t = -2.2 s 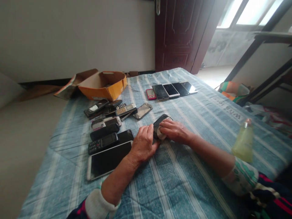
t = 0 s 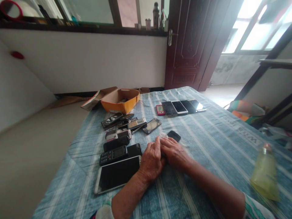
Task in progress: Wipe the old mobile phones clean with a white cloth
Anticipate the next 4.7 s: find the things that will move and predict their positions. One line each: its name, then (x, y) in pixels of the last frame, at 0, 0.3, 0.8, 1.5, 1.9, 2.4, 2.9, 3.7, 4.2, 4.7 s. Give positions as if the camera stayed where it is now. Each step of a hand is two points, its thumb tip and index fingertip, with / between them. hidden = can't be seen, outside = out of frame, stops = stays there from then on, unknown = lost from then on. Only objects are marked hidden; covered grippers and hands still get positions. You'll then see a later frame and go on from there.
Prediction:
white cloth: (172, 139) (171, 138) (168, 140) (164, 140) (169, 136) (166, 138) (166, 137) (169, 140) (166, 138) (167, 137)
black smartphone: (170, 140) (166, 145) (166, 146) (168, 141) (165, 146) (167, 144) (169, 142) (168, 146) (170, 141) (170, 140)
left hand: (162, 156)/(162, 137) (164, 156)/(162, 137) (163, 156)/(162, 138) (162, 156)/(161, 138) (164, 155)/(162, 138) (167, 155)/(162, 138) (170, 153)/(164, 137) (170, 156)/(163, 139) (172, 155)/(164, 139) (170, 153)/(165, 137)
right hand: (163, 150)/(157, 148) (173, 140)/(168, 139) (171, 142)/(165, 141) (166, 148)/(160, 146) (171, 141)/(164, 137) (167, 145)/(162, 144) (166, 147)/(159, 146) (172, 143)/(165, 142) (168, 149)/(160, 149) (167, 147)/(160, 145)

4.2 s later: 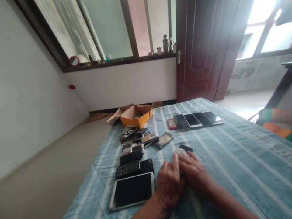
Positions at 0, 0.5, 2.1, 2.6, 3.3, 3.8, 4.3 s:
white cloth: (180, 153) (181, 151) (189, 143) (184, 153) (183, 153) (178, 156) (179, 154)
black smartphone: (183, 156) (184, 155) (185, 150) (184, 154) (179, 154) (177, 159) (178, 162)
left hand: (187, 174)/(177, 153) (185, 171)/(178, 152) (191, 168)/(188, 146) (180, 156)/(189, 139) (175, 161)/(181, 149) (179, 170)/(176, 150) (177, 172)/(173, 152)
right hand: (182, 166)/(173, 164) (181, 163)/(174, 161) (191, 151)/(185, 149) (186, 156)/(181, 157) (188, 156)/(180, 152) (184, 159)/(175, 157) (183, 162)/(174, 158)

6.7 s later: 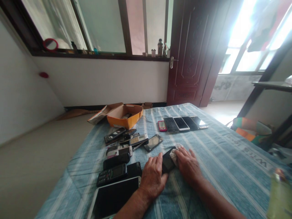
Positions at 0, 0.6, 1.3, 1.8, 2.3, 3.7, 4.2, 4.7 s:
white cloth: (174, 155) (167, 160) (165, 166) (159, 161) (164, 160) (170, 151) (165, 159) (163, 160)
left hand: (164, 174)/(163, 154) (161, 173)/(162, 154) (169, 171)/(171, 162) (164, 165)/(164, 161) (164, 165)/(166, 158) (162, 172)/(162, 157) (163, 172)/(163, 159) (162, 172)/(162, 156)
right hand: (179, 157)/(173, 153) (171, 167)/(162, 163) (173, 166)/(165, 165) (166, 174)/(160, 163) (173, 163)/(165, 160) (175, 156)/(169, 156) (168, 162)/(164, 163) (166, 167)/(162, 166)

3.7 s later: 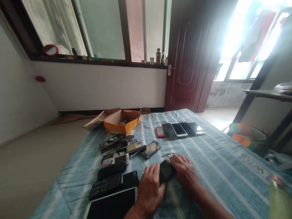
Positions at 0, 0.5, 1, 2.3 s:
white cloth: (169, 159) (164, 168) (162, 169) (164, 167)
right hand: (174, 164)/(168, 164) (167, 171)/(163, 172) (165, 176)/(161, 175) (168, 174)/(164, 174)

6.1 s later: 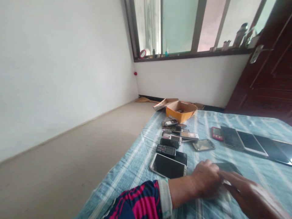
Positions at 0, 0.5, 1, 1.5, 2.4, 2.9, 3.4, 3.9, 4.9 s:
white cloth: (224, 186) (215, 173) (210, 166) (213, 171) (212, 170) (212, 169) (219, 166) hidden hidden
black smartphone: (226, 172) (226, 172) (226, 172) (226, 172) (226, 172) (226, 172) (216, 169) stops
left hand: (219, 189)/(216, 181) (216, 176)/(214, 172) (212, 170)/(208, 162) (210, 175)/(211, 170) (208, 169)/(213, 167) (210, 169)/(212, 166) (213, 188)/(209, 168) (212, 182)/(211, 169) (211, 182)/(210, 164)
right hand: (228, 187)/(221, 182) (218, 175)/(207, 161) (214, 171)/(206, 167) (214, 169)/(210, 173) (215, 172)/(208, 170) (213, 171)/(208, 173) (223, 170)/(218, 172) (220, 168)/(214, 168) (232, 164)/(230, 168)

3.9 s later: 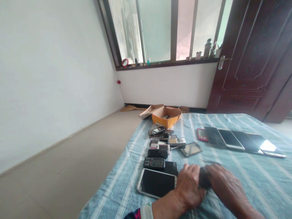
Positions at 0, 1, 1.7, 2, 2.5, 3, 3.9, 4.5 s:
white cloth: hidden hidden (213, 175) (216, 175) (205, 175) (218, 172) (220, 171) (201, 176)
black smartphone: (206, 177) (207, 175) (207, 173) (207, 173) (208, 172) (208, 173) (208, 173) (209, 171)
left hand: (206, 192)/(202, 177) (205, 192)/(201, 171) (205, 192)/(201, 173) (204, 191)/(200, 171) (204, 185)/(200, 172) (202, 190)/(200, 173) (201, 189)/(200, 173) (202, 182)/(201, 175)
right hand: (211, 174)/(206, 175) (221, 166)/(220, 171) (216, 180)/(212, 180) (219, 178)/(216, 178) (212, 180)/(205, 178) (221, 173)/(219, 175) (222, 173)/(220, 174) (207, 180)/(202, 180)

